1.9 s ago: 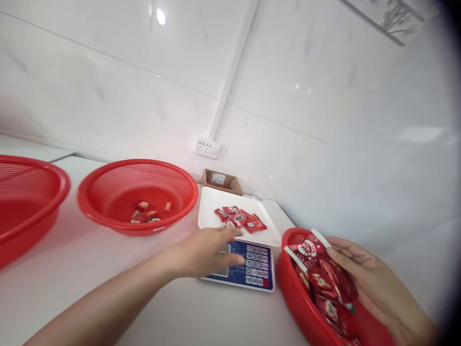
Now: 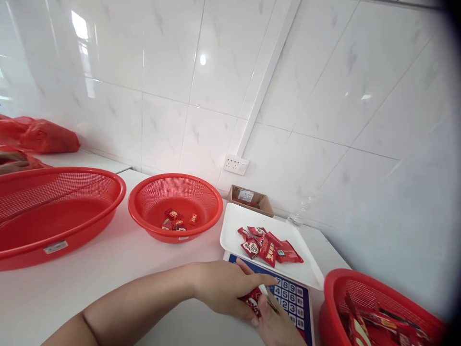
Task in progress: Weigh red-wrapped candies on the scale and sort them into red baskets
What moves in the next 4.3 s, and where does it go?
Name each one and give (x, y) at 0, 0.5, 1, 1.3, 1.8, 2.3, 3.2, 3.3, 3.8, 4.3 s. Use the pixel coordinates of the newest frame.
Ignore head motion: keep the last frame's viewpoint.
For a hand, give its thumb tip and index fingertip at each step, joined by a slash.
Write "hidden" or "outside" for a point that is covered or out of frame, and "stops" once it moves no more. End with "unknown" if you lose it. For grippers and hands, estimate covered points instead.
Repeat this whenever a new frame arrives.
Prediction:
red and white puffy candy packet: (255, 299) (247, 309) (244, 313) (242, 317) (239, 314) (239, 311) (230, 325) (228, 331) (232, 329) hidden
small red wrapped candy: hidden hidden hidden (250, 236) (246, 234) (253, 223) hidden hidden hidden hidden
left hand: (257, 333)/(276, 281) (269, 246)/(269, 235) (281, 260)/(276, 229) (261, 230)/(260, 221) (243, 236)/(246, 232) (247, 221)/(241, 226) (250, 251)/(247, 252) (252, 251)/(248, 249) (289, 251)/(279, 228) (301, 262)/(288, 243)

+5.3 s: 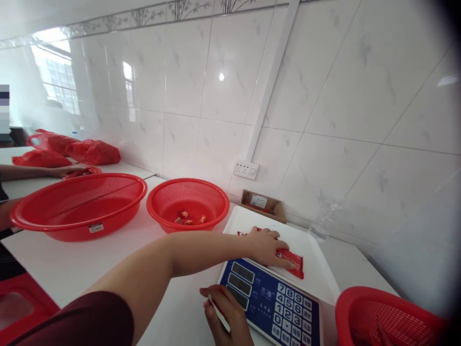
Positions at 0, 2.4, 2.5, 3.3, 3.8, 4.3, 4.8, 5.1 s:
long red snack packet: (290, 261) (294, 262) (294, 262) (294, 262) (294, 262) (294, 262) (294, 262) (310, 270)
red packet with gold lettering: (275, 257) (275, 257) (275, 257) (266, 250) (267, 240) (224, 225) (183, 211) (183, 211)
red packet with black and white logo: (264, 238) (264, 238) (264, 238) (264, 238) (264, 238) (264, 238) (264, 238) (274, 236)
left hand: (300, 269)/(290, 249) (185, 210)/(184, 209) (194, 216)/(191, 216) (272, 265)/(267, 232) (275, 249)/(274, 227) (214, 194)/(211, 182) (276, 232)/(270, 217) (327, 285)/(306, 250)

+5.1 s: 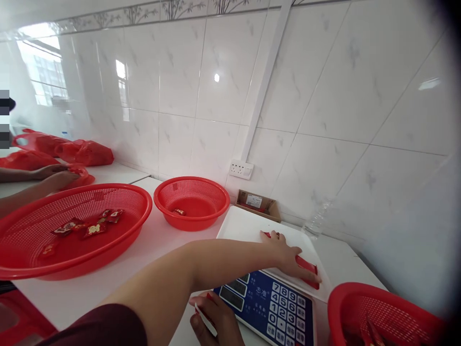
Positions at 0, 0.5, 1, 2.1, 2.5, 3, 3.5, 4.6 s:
red and white puffy candy packet: hidden hidden hidden hidden (256, 251) (249, 245) (242, 243) (250, 233)
long red snack packet: (304, 268) (289, 251) (285, 249) (213, 221) (191, 212) stops
left hand: (320, 282)/(300, 248) (303, 268)/(284, 243) (292, 266)/(282, 240) (217, 199)/(220, 195) (209, 209)/(213, 206) (187, 184)/(192, 181) (190, 190)/(195, 188) (210, 207)/(217, 205)
right hand: (192, 316)/(186, 304) (193, 315)/(187, 303) (192, 314)/(186, 303) (194, 308)/(191, 312) (256, 228)/(264, 230) (270, 240)/(264, 230) (237, 245)/(238, 235) unknown

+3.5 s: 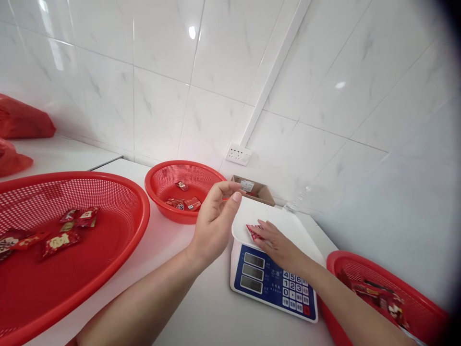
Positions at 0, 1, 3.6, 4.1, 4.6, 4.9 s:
red and white puffy candy packet: (255, 233) (264, 220) stops
bunch of red snack packets: hidden hidden hidden (335, 247) (272, 235) (267, 234)
left hand: (239, 193)/(242, 189) (266, 213)/(265, 208) (268, 220)/(268, 219) (273, 228)/(269, 223) (269, 224)/(266, 220) (263, 220)/(266, 223)

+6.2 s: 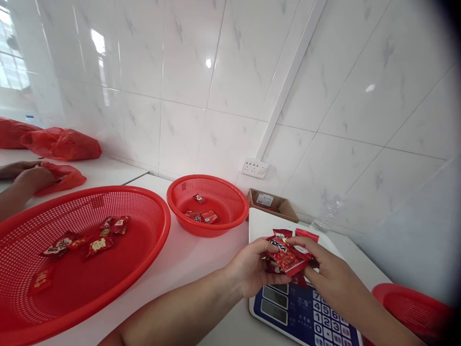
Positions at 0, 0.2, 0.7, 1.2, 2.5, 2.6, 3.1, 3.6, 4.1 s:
left hand: (278, 250)/(284, 245) (278, 250)/(285, 246) (277, 250)/(285, 245) (277, 251)/(285, 245) (271, 254)/(278, 239) (271, 255)/(277, 238) (279, 251)/(278, 238) (282, 248)/(275, 237) (282, 246)/(274, 235)
right hand: (302, 261)/(284, 242) (302, 260)/(284, 243) (302, 263)/(283, 243) (298, 260)/(282, 242) (285, 273)/(279, 243) (285, 270)/(279, 243) (285, 264)/(279, 244) (286, 262)/(277, 242) (304, 254)/(289, 238)

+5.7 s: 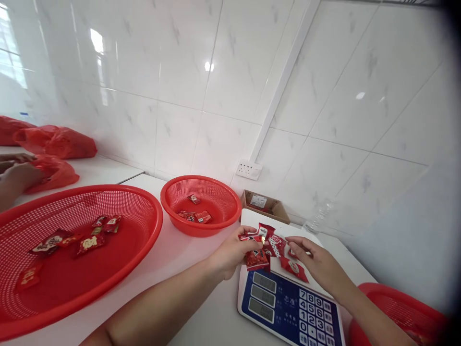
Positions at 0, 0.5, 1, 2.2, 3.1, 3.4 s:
bunch of red snack packets: (256, 254) (253, 249) (256, 260) (255, 258) (251, 251) (246, 247)
dark red packet with white label: (278, 246) (285, 237) (280, 248) (282, 243) stops
left hand: (265, 245)/(257, 232) (267, 245)/(258, 231) (273, 243)/(265, 247) (271, 240)/(264, 243) (263, 230)/(256, 231) (259, 231)/(251, 227)
right hand: (290, 242)/(283, 241) (290, 234)/(281, 234) (286, 244)/(278, 249) (289, 247)/(282, 258) stops

